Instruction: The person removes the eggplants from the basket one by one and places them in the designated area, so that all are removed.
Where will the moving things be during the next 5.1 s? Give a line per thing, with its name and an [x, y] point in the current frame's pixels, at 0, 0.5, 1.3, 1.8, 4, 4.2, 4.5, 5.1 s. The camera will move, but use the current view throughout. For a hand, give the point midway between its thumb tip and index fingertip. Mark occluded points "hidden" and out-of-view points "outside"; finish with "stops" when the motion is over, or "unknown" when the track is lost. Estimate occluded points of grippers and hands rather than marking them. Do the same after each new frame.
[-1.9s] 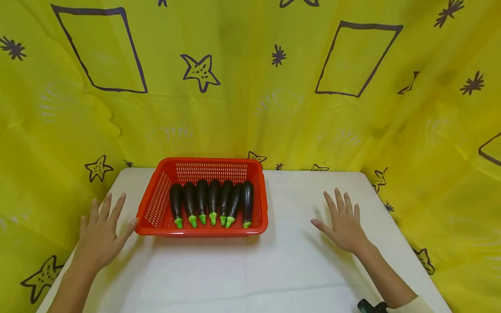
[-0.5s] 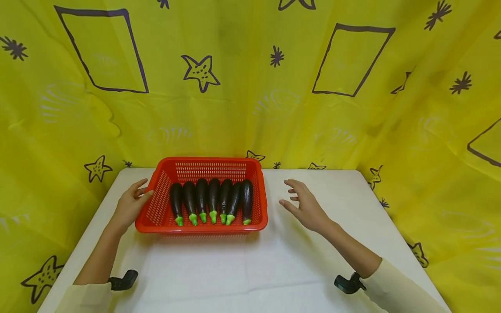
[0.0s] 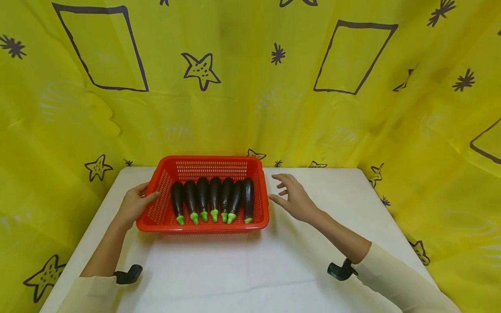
dark purple eggplant: [236, 199] [236, 199] [236, 199] [236, 199] [229, 199] [227, 199] [222, 199] [220, 197]
dark purple eggplant: [215, 197] [215, 197] [215, 197] [215, 197] [206, 199] [203, 199] [199, 199] [197, 198]
dark purple eggplant: [248, 198] [248, 198] [248, 198] [248, 202] [241, 203] [237, 204] [234, 204] [231, 204]
dark purple eggplant: [226, 197] [226, 197] [226, 197] [226, 197] [218, 197] [215, 198] [211, 197] [209, 196]
dark purple eggplant: [203, 197] [203, 197] [203, 197] [203, 197] [196, 201] [194, 202] [190, 202] [188, 203]
dark purple eggplant: [190, 200] [190, 200] [190, 200] [190, 200] [184, 200] [183, 201] [180, 200] [178, 200]
right hand: [274, 187] [263, 187] [250, 185] [246, 184] [241, 191] [239, 193] [234, 193] [233, 193]

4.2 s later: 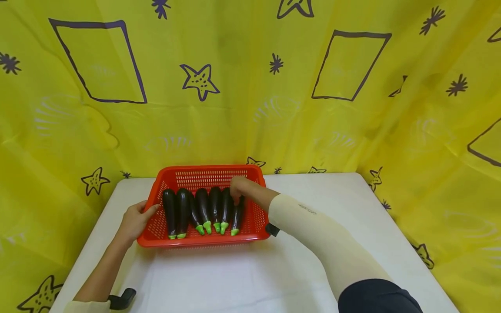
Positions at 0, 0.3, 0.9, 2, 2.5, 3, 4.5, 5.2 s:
dark purple eggplant: [227, 208] [223, 207] [220, 206] [210, 197] [210, 197] [210, 196] [213, 198] [216, 198]
dark purple eggplant: [204, 209] [199, 209] [198, 208] [197, 197] stops
dark purple eggplant: [238, 212] [235, 213] [232, 213] [215, 212] [214, 213] [212, 219] [214, 211] [214, 211]
dark purple eggplant: [215, 207] [211, 206] [210, 205] [203, 213] [198, 210] stops
right hand: [239, 201] [234, 201] [234, 201] [220, 195] [219, 197] [217, 196] [219, 190] [218, 190]

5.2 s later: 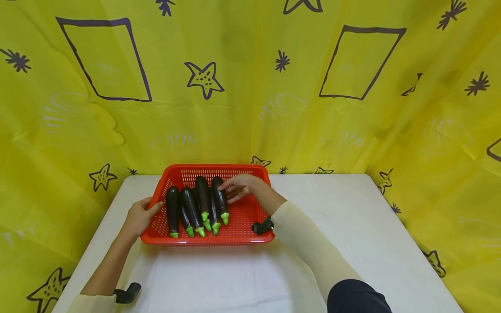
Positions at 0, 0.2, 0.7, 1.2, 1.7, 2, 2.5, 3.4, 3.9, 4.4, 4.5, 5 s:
dark purple eggplant: [220, 197] [220, 198] [221, 198] [224, 199] [227, 197] [229, 196] [232, 192] [250, 186] [270, 183] [281, 188] [282, 189] [284, 193]
right hand: [222, 189] [222, 190] [224, 186] [226, 184] [228, 182] [229, 181] [233, 177] [253, 169] [274, 167] [286, 172] [287, 172] [289, 179]

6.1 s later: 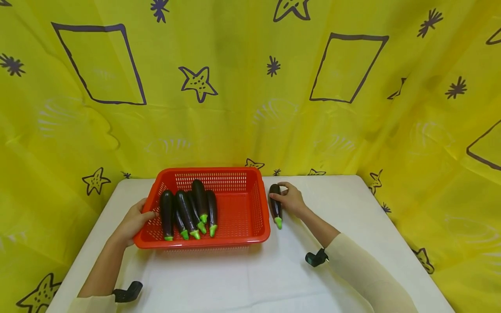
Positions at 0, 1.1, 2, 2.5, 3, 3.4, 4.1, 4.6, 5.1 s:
right hand: [279, 191] [279, 193] [281, 190] [283, 180] [270, 171] [257, 169] [236, 166] [228, 166] [222, 172]

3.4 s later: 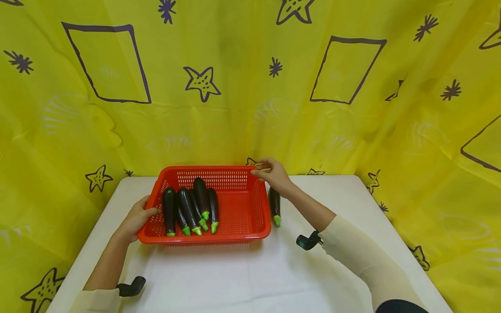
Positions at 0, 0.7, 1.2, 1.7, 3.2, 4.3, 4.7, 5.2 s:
right hand: [258, 167] [238, 165] [230, 164] [224, 170] [207, 184] [204, 186] [204, 183] [209, 177]

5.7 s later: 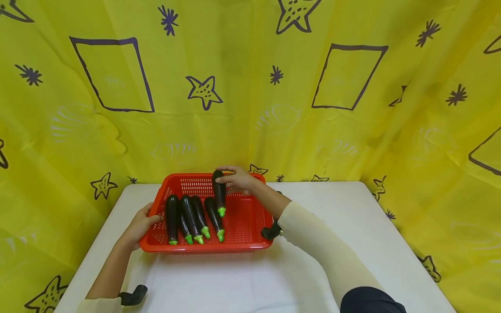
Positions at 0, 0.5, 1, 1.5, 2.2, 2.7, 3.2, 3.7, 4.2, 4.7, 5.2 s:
dark purple eggplant: [219, 191] [229, 191] [237, 189] [245, 191] [260, 185] [273, 187] [279, 190] [285, 194] [290, 200] [291, 206] [291, 210]
right hand: [221, 174] [230, 174] [238, 173] [247, 174] [263, 170] [275, 172] [281, 174] [288, 179] [291, 185] [292, 192] [293, 195]

